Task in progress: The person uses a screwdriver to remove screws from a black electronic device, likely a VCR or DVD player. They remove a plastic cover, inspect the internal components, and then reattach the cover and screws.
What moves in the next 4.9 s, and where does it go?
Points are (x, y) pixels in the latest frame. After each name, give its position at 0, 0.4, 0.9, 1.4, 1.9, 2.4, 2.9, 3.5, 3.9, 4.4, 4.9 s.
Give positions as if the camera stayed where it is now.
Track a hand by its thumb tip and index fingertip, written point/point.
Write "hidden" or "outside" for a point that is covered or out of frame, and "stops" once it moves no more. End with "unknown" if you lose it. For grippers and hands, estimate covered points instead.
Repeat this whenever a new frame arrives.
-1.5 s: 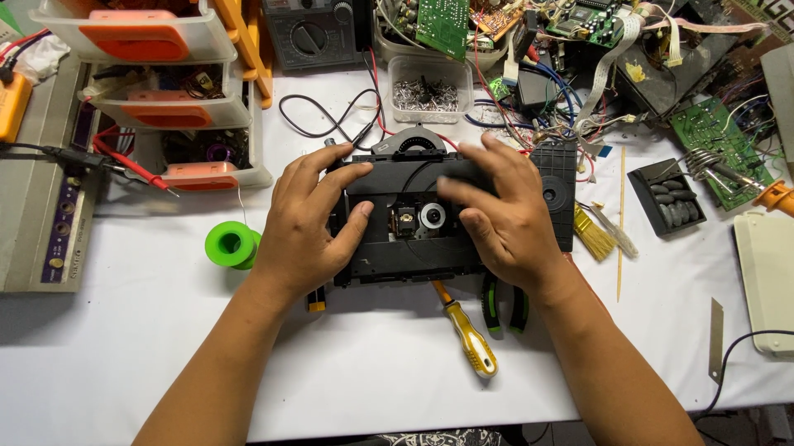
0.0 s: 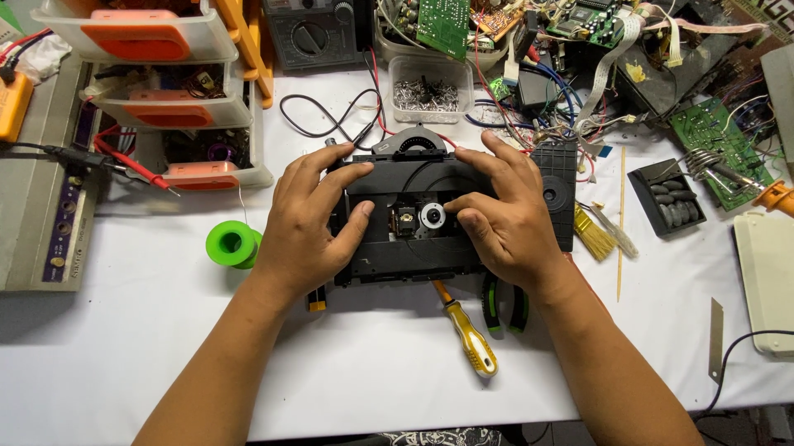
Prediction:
left hand: (367, 201)/(371, 163) (367, 201)/(371, 164) (367, 201)/(371, 163) (368, 203)/(372, 165) (355, 193)/(351, 151) (341, 195)/(325, 132) (353, 212)/(321, 141) (357, 214)/(329, 148) (359, 214)/(333, 152) (360, 214)/(337, 156) (361, 215)/(336, 158)
right hand: (462, 216)/(445, 208) (464, 214)/(460, 222) (466, 210)/(451, 215) (468, 209)/(453, 216) (510, 171)/(501, 156) (535, 158)/(570, 100) (489, 203)/(522, 150) (474, 210)/(510, 156) stops

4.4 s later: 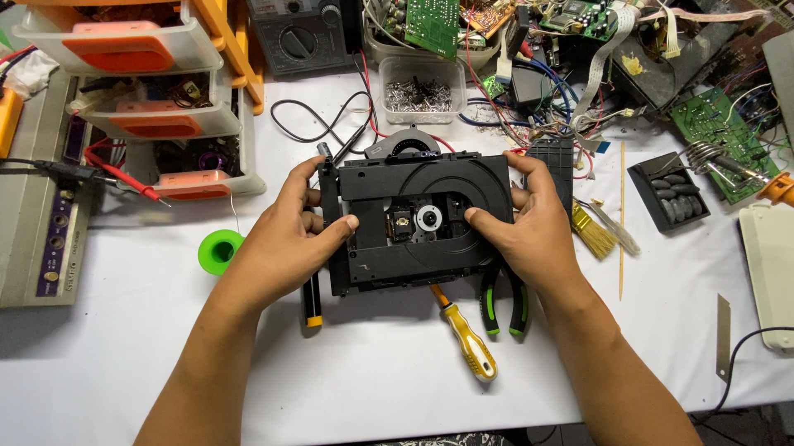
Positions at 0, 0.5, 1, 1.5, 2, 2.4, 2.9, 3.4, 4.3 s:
left hand: (351, 220)/(327, 162) (352, 221)/(325, 163) (348, 221)/(322, 155) (315, 186)/(288, 133) (181, 152)/(270, 114) (171, 157)/(249, 111) (157, 163)/(237, 112) (250, 144)/(236, 86) outside
right hand: (470, 210)/(501, 160) (470, 209)/(502, 161) (485, 197)/(512, 153) (533, 173)/(548, 140) (552, 164)/(561, 137) (546, 140)/(558, 107) outside outside outside

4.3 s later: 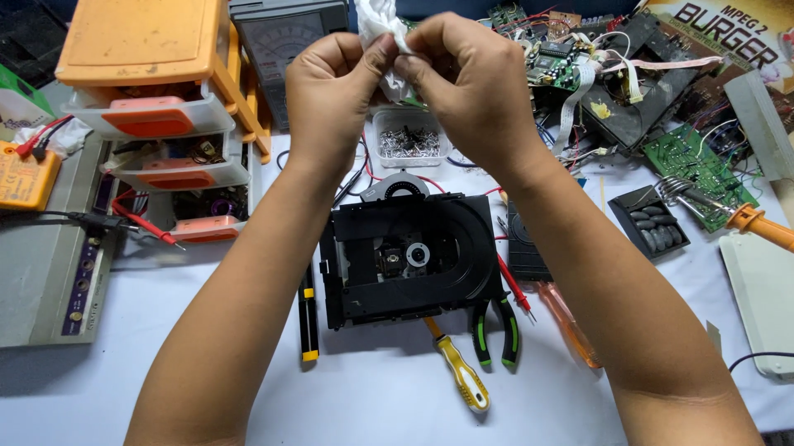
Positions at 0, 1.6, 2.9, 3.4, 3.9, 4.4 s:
crumpled white tissue: (383, 37) hidden (458, 36) (458, 36) (458, 36) hidden
left hand: (393, 42)/(392, 51) (278, 179)/(276, 146) (333, 265)/(315, 209) (331, 268)/(309, 201) (329, 267)/(307, 202) (329, 260)/(305, 202)

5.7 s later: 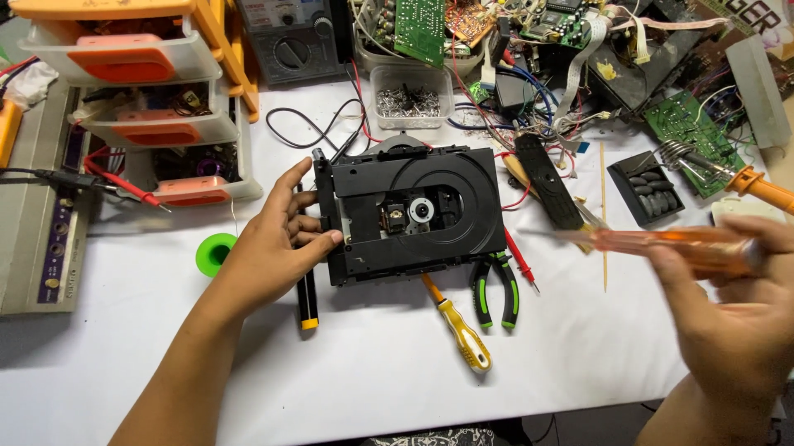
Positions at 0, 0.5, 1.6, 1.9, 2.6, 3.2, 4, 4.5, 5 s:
orange translucent-handled screwdriver: (651, 243) (614, 214) (374, 236) (330, 260) (316, 252) (315, 240) hidden hidden hidden
left hand: (338, 236)/(308, 160) (329, 231)/(312, 159) (348, 257)/(356, 242) (341, 251)/(348, 250) (337, 248)/(341, 240) (337, 250)/(338, 251) (331, 251)/(309, 262) stops
right hand: (657, 246)/(724, 217) (654, 223)/(640, 182) (352, 263)/(395, 186) (304, 283)/(326, 226) (323, 264)/(287, 207) (304, 261)/(324, 227) (366, 266)/(311, 237) (317, 269)/(281, 260) (315, 259)/(290, 242)

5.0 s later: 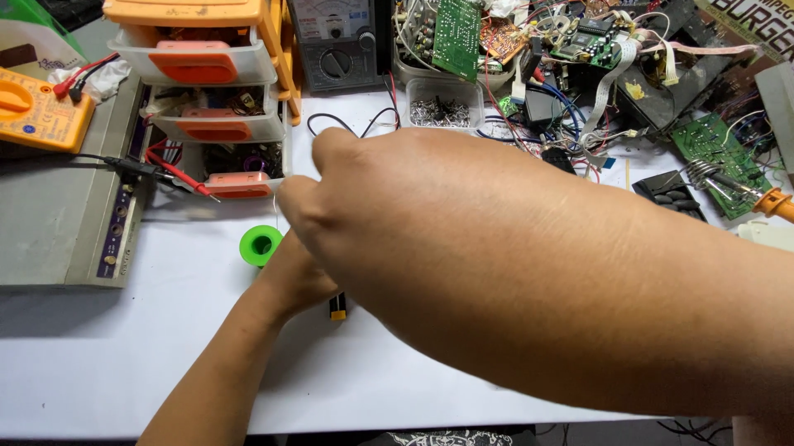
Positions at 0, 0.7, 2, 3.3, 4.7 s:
orange translucent-handled screwdriver: hidden hidden hidden (648, 233) (611, 310)
left hand: (364, 245)/(343, 254) (365, 241)/(344, 256) (364, 247)/(335, 255) (381, 246)/(373, 249) (341, 243)/(359, 249)
right hand: (365, 245)/(343, 228) (421, 243)/(388, 220) (418, 220)/(385, 216) (622, 240)/(674, 181) (616, 331)/(637, 348)

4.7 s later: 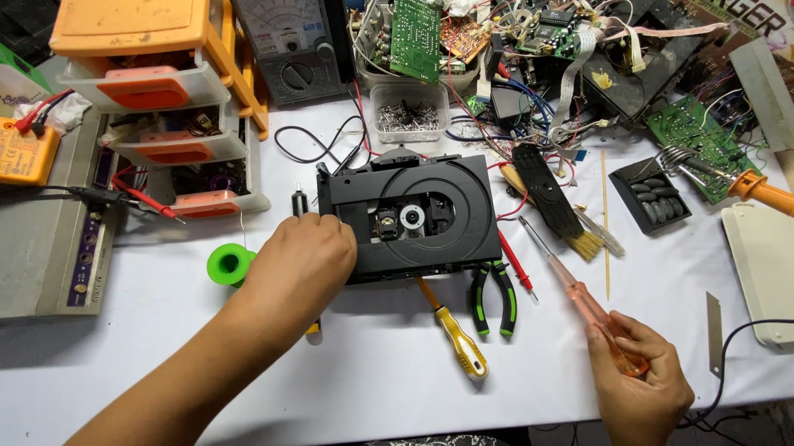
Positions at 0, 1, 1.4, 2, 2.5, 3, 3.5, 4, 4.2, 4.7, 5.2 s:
orange translucent-handled screwdriver: (588, 305) (584, 304) (690, 267) (343, 220) (328, 235) (324, 242) (318, 239) (325, 237) (330, 233) (339, 231) (339, 230)
left hand: (310, 255)/(329, 259) (328, 255)/(329, 247) (345, 237)/(364, 208) (343, 263)/(354, 243) (340, 265)/(351, 252) (339, 262)/(353, 250) (343, 261)/(341, 255) (344, 251)/(338, 258) (342, 250)/(325, 260) (345, 251)/(335, 255) (340, 249)/(331, 254)
right hand: (594, 326)/(616, 342) (592, 322)/(618, 325) (778, 314)/(740, 279) (303, 253)/(361, 165) (292, 254)/(323, 191) (291, 260)/(311, 201) (309, 264)/(313, 189) (298, 264)/(317, 171) (291, 267)/(302, 183) (294, 263)/(310, 141) (298, 263)/(308, 155)

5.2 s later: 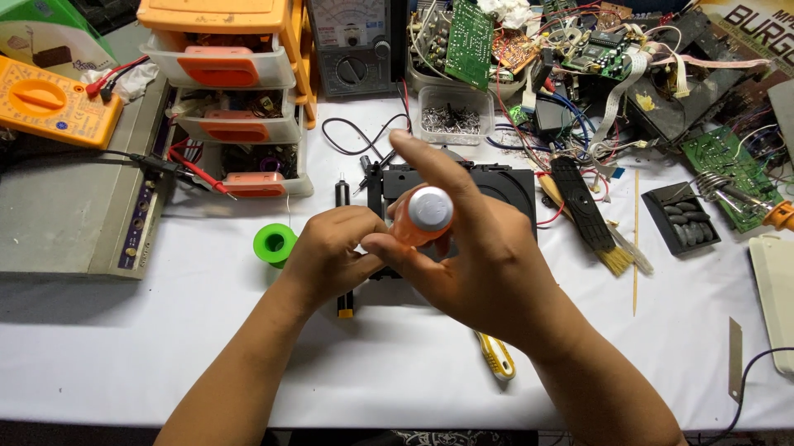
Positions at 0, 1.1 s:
orange translucent-handled screwdriver: (421, 217) (569, 169)
right hand: (376, 245)/(403, 143) (482, 181)/(584, 77)

